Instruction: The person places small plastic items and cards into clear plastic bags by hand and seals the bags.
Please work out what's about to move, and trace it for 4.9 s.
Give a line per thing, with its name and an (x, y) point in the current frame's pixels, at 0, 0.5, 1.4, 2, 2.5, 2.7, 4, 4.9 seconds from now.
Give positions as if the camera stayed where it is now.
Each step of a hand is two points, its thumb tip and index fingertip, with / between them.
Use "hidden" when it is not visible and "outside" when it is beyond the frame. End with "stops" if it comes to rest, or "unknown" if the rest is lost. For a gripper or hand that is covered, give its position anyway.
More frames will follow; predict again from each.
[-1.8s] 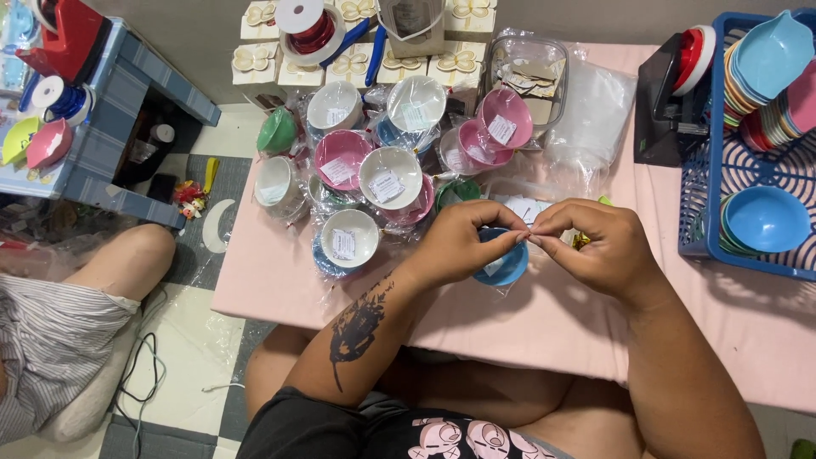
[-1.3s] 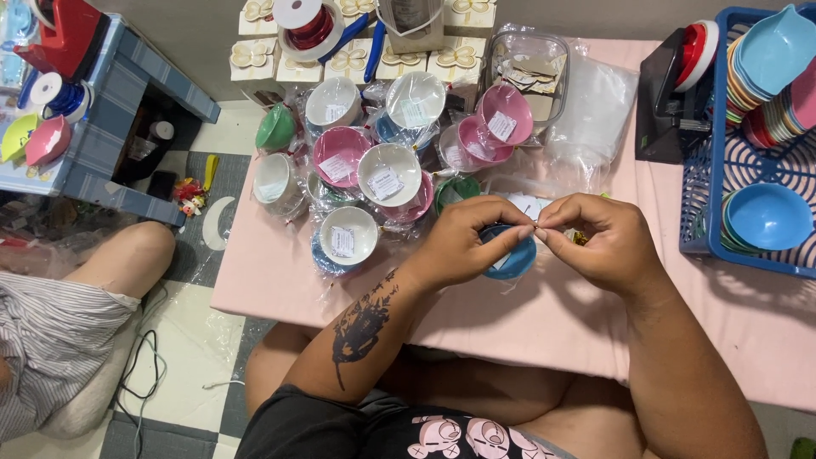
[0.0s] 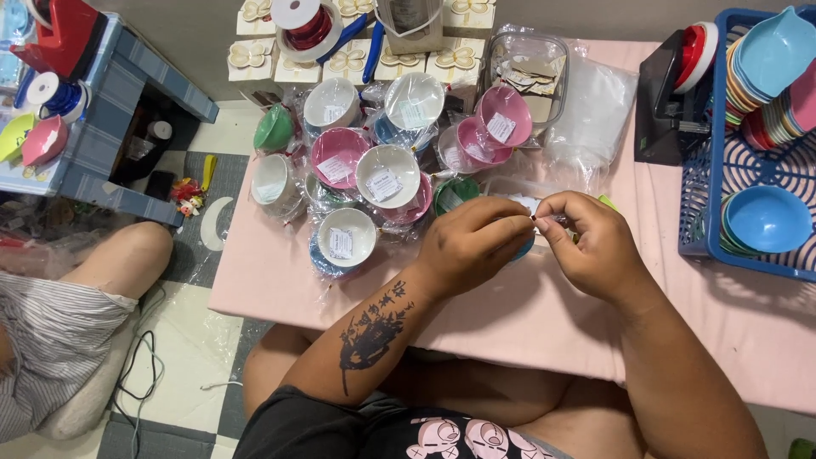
bagged blue bowl with card: (519, 246) (520, 246) (501, 286) (505, 258) (448, 284) (418, 278) (393, 270) (393, 270)
clear plastic bag: hidden hidden hidden hidden hidden hidden (569, 202) (593, 221)
left hand: (529, 227)/(535, 223) (528, 220)/(532, 212) (524, 263)/(520, 254) (534, 278)/(520, 207) (457, 305)/(449, 282) (431, 297)/(430, 282) (547, 221)/(574, 203) (561, 246)/(568, 237)
right hand: (541, 217)/(536, 215) (541, 214)/(540, 213) (528, 244)/(526, 250) (546, 227)/(540, 233) (531, 264)/(515, 227) (535, 257)/(522, 222) (581, 183)/(583, 183) (667, 193)/(635, 168)

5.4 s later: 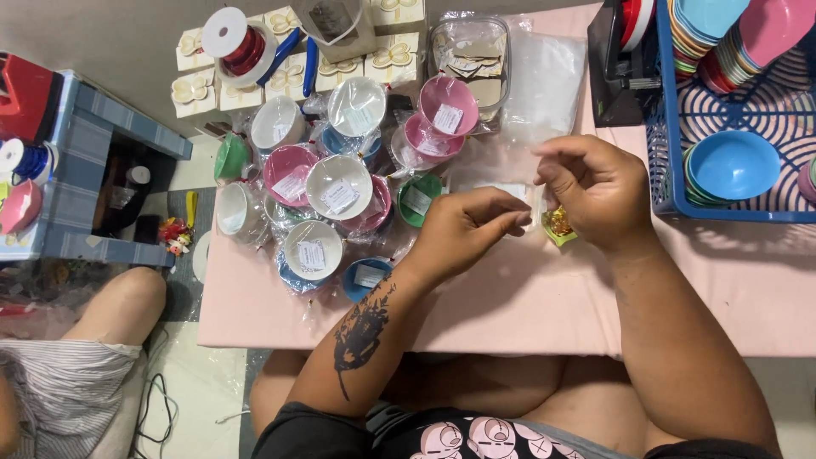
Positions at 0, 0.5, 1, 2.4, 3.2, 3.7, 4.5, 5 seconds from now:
clear plastic bag: (537, 198) (506, 183) (536, 171) (437, 175) (460, 183) (431, 179) (447, 183) (462, 182)
small blue plastic bowl: (734, 167) (734, 167) (734, 167) (734, 167) (729, 166) (707, 136) (509, 207) (502, 198)
left hand: (527, 217)/(529, 209) (479, 173)/(482, 175) (503, 191)/(504, 166) (464, 194)/(461, 134) (475, 196)/(467, 141) (438, 187)/(452, 131) (470, 193)/(454, 129) (473, 187)/(440, 122)
right hand: (541, 164)/(544, 151) (521, 195)/(524, 184) (570, 160)/(580, 165) (475, 268)/(456, 214) (754, 145)/(765, 145) (748, 113)/(755, 122) (521, 186)/(522, 188) (517, 172)/(517, 169)

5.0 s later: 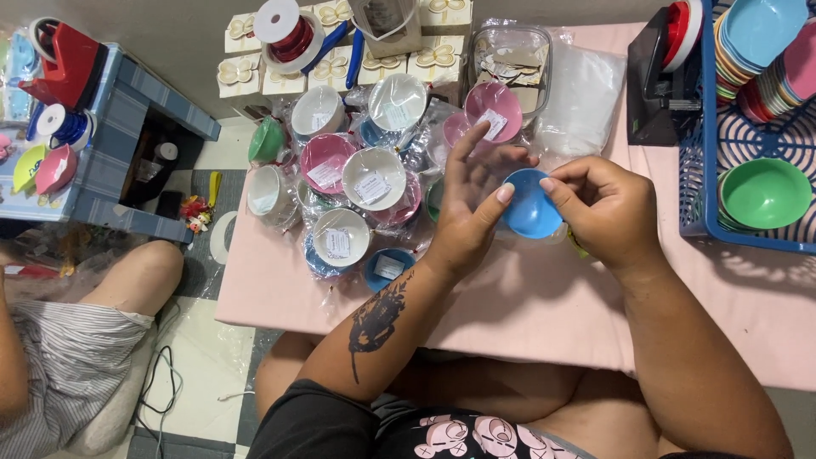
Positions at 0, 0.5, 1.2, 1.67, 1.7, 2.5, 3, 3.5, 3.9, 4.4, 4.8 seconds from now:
clear plastic bag: (495, 185) (500, 185) (508, 187) (522, 173) (521, 173) (520, 180) (492, 170) (503, 176) (500, 172) (482, 160) (496, 164)
small blue plastic bowl: (532, 204) (518, 191) (524, 193) (534, 174) (529, 175) (508, 185) (463, 174) (485, 178) (482, 173) (459, 160) (477, 165)
left hand: (508, 189)/(481, 123) (528, 205)/(475, 127) (556, 231)/(526, 143) (519, 188)/(504, 133) (520, 189)/(502, 132) (533, 211)/(510, 140) (487, 192)/(457, 148) (512, 200)/(485, 146) (504, 195)/(476, 142) (453, 183)/(476, 132) (492, 174)/(470, 130)
right hand: (550, 180)/(550, 177) (545, 182)/(553, 158) (558, 170)/(556, 165) (597, 152)/(589, 156) (598, 152)/(590, 158) (571, 173)/(568, 174) (543, 201)/(543, 195) (534, 227)/(548, 202) (550, 206)/(551, 199) (593, 170)/(586, 158) (590, 158)/(612, 150)

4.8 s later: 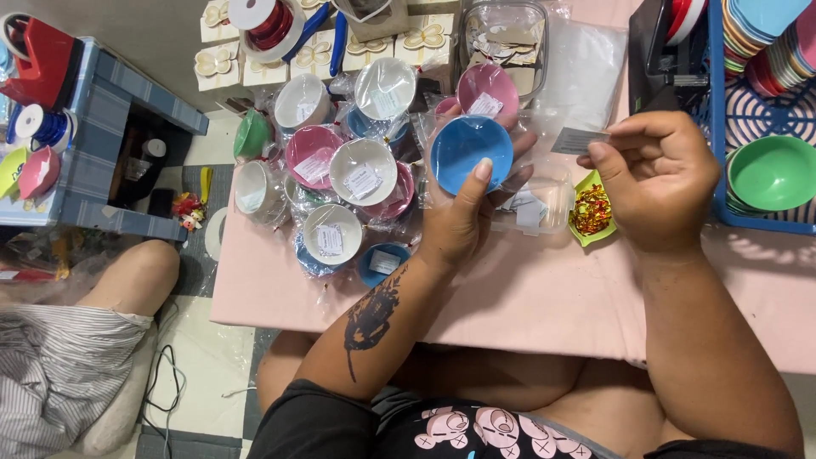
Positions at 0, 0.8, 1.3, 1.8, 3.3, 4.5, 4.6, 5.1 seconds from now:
clear plastic bag: (492, 152) (510, 164) (525, 165) (579, 166) (541, 163) (546, 173) stops
small blue plastic bowl: (472, 154) (495, 166) (508, 168) (559, 182) (506, 183) (524, 189) stops
small white printed card: (580, 142) (542, 167) (506, 179) (561, 191) (500, 187) (515, 194) stops
left hand: (489, 163)/(464, 116) (518, 179)/(475, 115) (523, 190)/(484, 120) (545, 211)/(525, 150) (528, 198)/(494, 145) (551, 208)/(523, 150) (549, 210)/(524, 152) (542, 217)/(527, 150)
right hand: (592, 142)/(615, 132) (571, 171)/(572, 160) (589, 157)/(576, 161) (645, 137)/(639, 142) (615, 154)/(645, 95) (577, 155)/(570, 154) (571, 162)/(566, 156) (565, 171)/(566, 162)

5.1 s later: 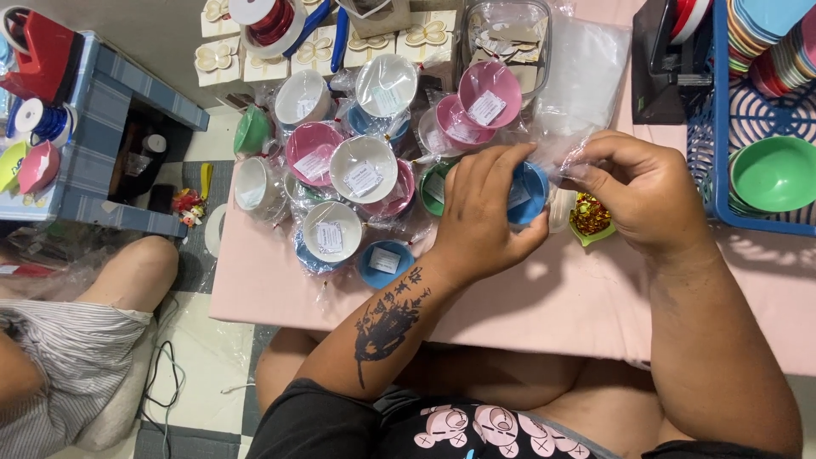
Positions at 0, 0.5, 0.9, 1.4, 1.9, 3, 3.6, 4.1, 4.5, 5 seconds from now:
clear plastic bag: (544, 177) (541, 192) (533, 201) (534, 204) (535, 206) (536, 207) (528, 203) (526, 206) (527, 208) (532, 202)
small blue plastic bowl: (525, 193) (526, 208) (520, 213) (524, 215) (524, 217) (519, 211) (520, 208) (513, 206) (519, 211) (523, 210)
left hand: (543, 216)/(529, 148) (547, 216)/(535, 173) (542, 220)/(544, 199) (544, 214)/(540, 207) (544, 223)/(546, 208) (530, 213)/(519, 193) (530, 207)/(522, 185) (523, 209)/(517, 189) (534, 217)/(527, 197) (537, 209)/(527, 182)
right hand: (566, 170)/(568, 161) (553, 193)/(551, 183) (552, 205)/(552, 196) (565, 205)/(565, 190) (559, 189)/(553, 186) (547, 233)/(546, 182) (536, 195)/(533, 185) (545, 233)/(534, 200) (543, 221)/(537, 205) (550, 188)/(543, 183)

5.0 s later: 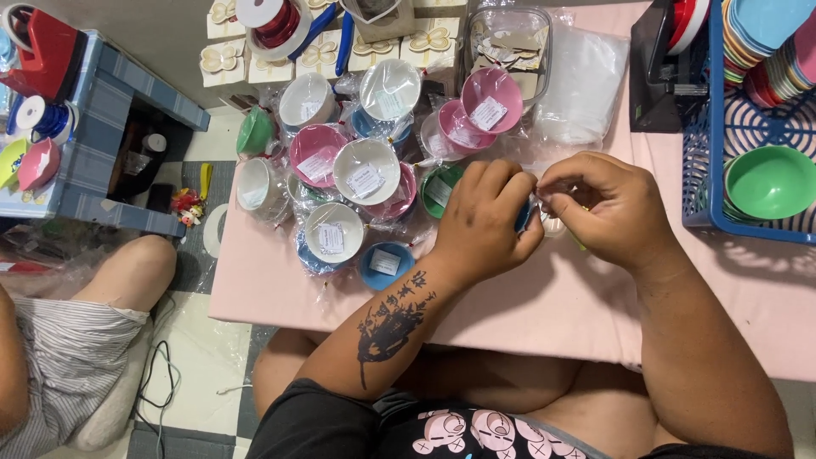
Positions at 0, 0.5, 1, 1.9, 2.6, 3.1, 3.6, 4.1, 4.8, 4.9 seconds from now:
clear plastic bag: (532, 205) (533, 215) (528, 214) (535, 188) (536, 195) (538, 197) (534, 196) (542, 202) (533, 182) (538, 187)
small blue plastic bowl: (523, 213) (517, 218) (520, 218) (525, 196) (531, 200) (531, 198) (528, 201) (533, 204) (522, 179) (528, 187)
left hand: (537, 212)/(528, 186) (532, 223)/(530, 214) (537, 225)/(539, 209) (539, 203)/(536, 156) (543, 195)/(541, 168) (549, 205)/(542, 175) (543, 195)/(530, 180) (550, 216)/(551, 172) (546, 214)/(532, 175) (535, 203)/(533, 179)
right hand: (550, 192)/(543, 187) (549, 226)/(531, 205) (546, 222)/(541, 209) (547, 182)/(551, 174) (557, 183)/(555, 179) (553, 190)/(549, 181) (545, 186)/(550, 180) (560, 192)/(564, 180) (565, 181)/(564, 176) (566, 184)/(564, 184)

